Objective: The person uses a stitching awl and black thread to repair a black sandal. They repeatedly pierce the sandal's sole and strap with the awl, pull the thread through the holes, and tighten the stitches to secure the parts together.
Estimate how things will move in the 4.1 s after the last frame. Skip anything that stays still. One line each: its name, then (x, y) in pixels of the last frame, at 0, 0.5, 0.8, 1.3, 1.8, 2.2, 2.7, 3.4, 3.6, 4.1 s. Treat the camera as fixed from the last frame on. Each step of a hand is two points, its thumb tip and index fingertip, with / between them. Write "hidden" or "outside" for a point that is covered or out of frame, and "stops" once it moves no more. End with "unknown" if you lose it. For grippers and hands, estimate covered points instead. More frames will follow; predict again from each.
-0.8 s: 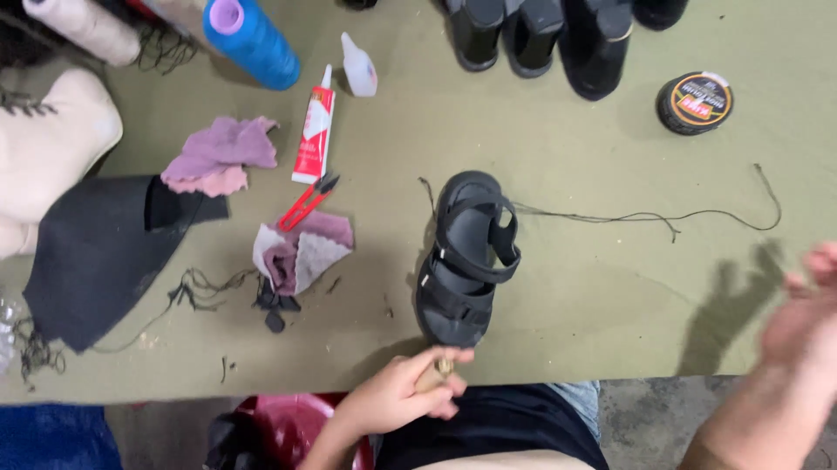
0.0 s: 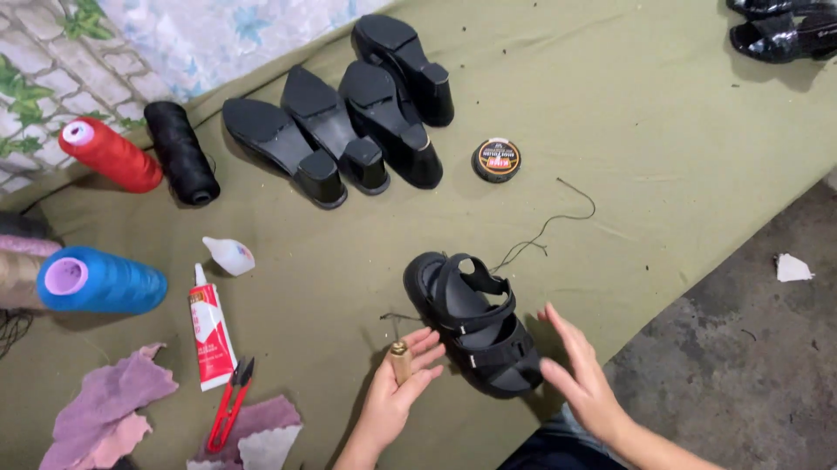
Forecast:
wooden-handled stitching awl: (399, 352) (393, 343) (386, 343) (386, 339) (388, 340) (375, 344) stops
black strapped sandal: (472, 324) (472, 324) (472, 324) (457, 317) (457, 325) (450, 338) stops
long black thread strand: (539, 236) (539, 236) (539, 236) (539, 236) (539, 236) (539, 236) (539, 236) (539, 236) (539, 232) (522, 251)
left hand: (430, 369)/(430, 334) (423, 364)/(427, 336) (417, 362)/(420, 336) (415, 360)/(419, 335) (417, 362)/(420, 337) (406, 356)/(409, 342) stops
right hand: (540, 360)/(546, 307) (522, 386)/(532, 337) (571, 338)/(555, 302) (467, 341)/(482, 293) (480, 321)/(481, 300) (483, 319)/(476, 308) (419, 290)/(418, 219) (455, 298)/(482, 294) (476, 289)/(501, 284) (575, 234)/(598, 244)

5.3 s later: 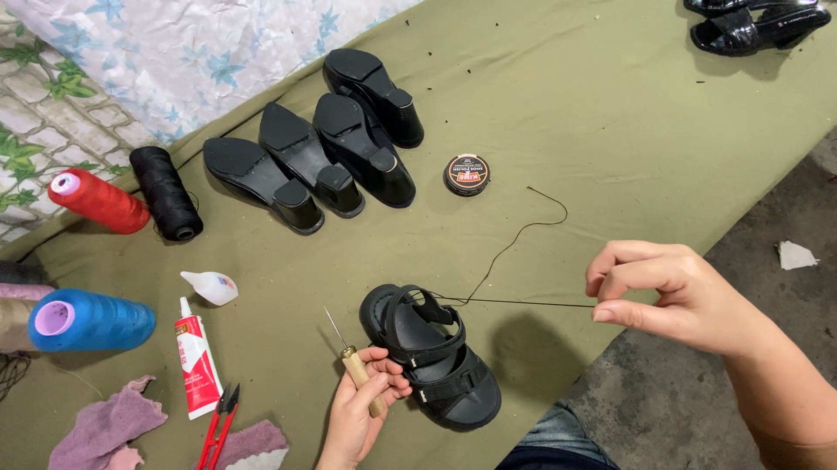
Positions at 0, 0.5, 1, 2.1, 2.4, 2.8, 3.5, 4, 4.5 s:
long black thread strand: (504, 300) (505, 310) (502, 303) (490, 252) (490, 252) (482, 248) (330, 287) (253, 304) (239, 309)
right hand: (595, 312)/(615, 317) (605, 334)/(624, 340) (610, 317)/(627, 323) (582, 218)/(579, 197) (464, 271)/(449, 267) (416, 298)/(420, 296) (346, 263)/(366, 261) (234, 274)/(257, 271) (201, 283)/(227, 282)

